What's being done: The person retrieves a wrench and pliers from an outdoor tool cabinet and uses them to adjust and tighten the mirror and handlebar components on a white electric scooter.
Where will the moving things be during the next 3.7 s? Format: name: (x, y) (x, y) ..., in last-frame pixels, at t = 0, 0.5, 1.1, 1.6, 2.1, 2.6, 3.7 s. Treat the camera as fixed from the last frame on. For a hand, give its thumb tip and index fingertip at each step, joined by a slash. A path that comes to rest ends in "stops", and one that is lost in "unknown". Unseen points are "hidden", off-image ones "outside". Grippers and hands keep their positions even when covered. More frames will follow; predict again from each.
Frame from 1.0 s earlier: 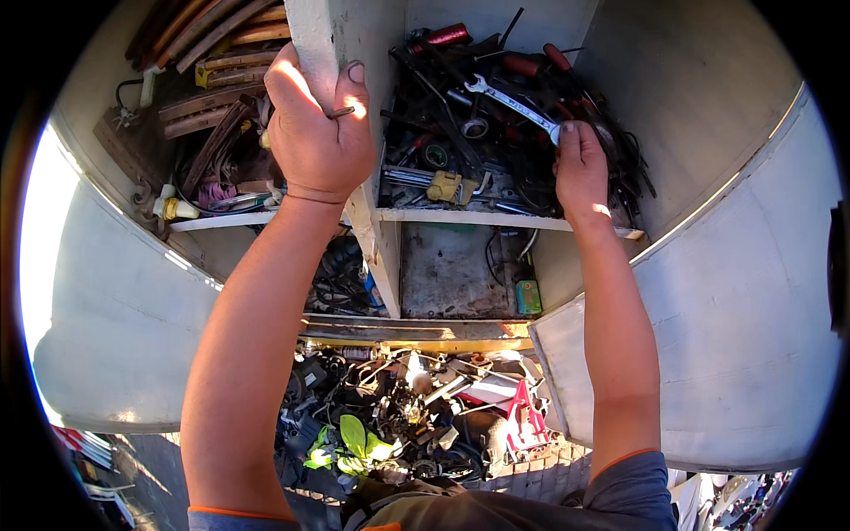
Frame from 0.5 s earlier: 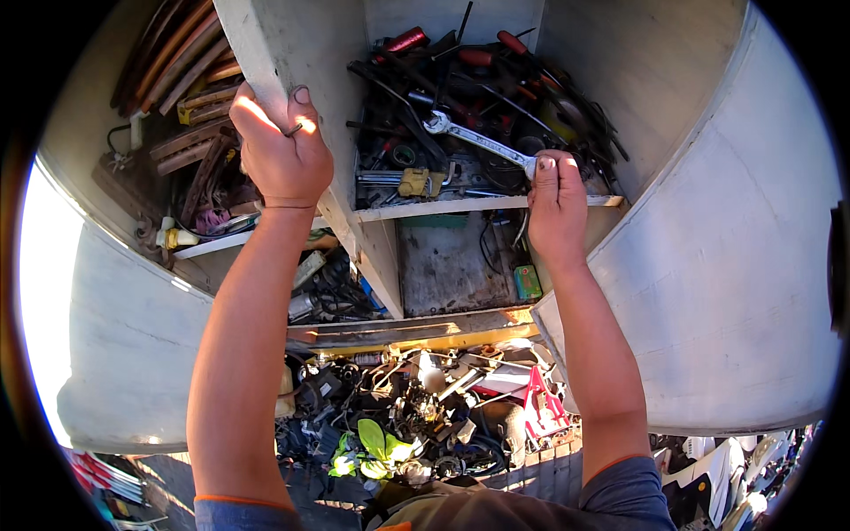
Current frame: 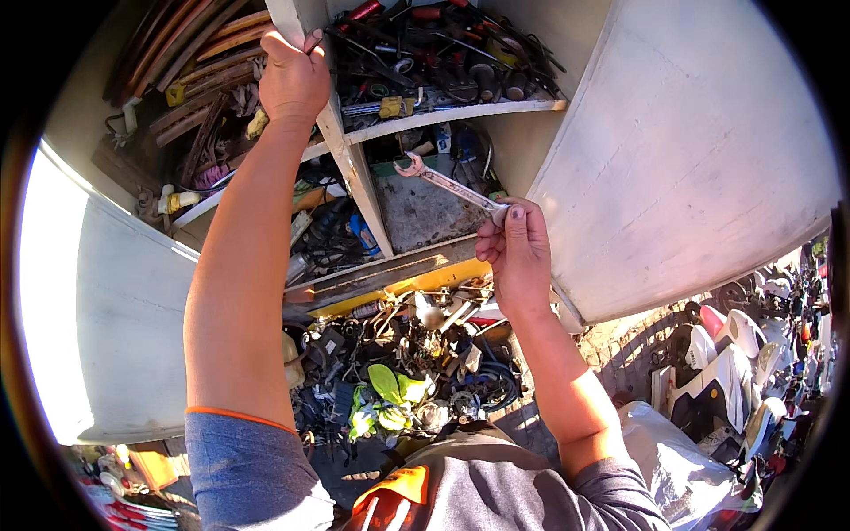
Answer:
silver open-end wrench: (454, 187) (374, 327) (256, 446) (279, 497) (258, 503) (259, 506) (269, 497)
small dark metal rod: (313, 46) (280, 361) (223, 468) (254, 507) (245, 517) (251, 524) (264, 514)
left hand: (317, 40)/(279, 42) (291, 343)/(323, 326) (225, 452)/(236, 443) (253, 494)/(262, 489) (247, 500)/(252, 506) (255, 510)/(255, 513) (267, 498)/(274, 501)
right hand: (517, 207)/(497, 205) (425, 374)/(423, 359) (300, 457)/(287, 449) (294, 507)/(292, 497) (277, 511)/(272, 505) (281, 514)/(278, 510) (285, 506)/(290, 509)

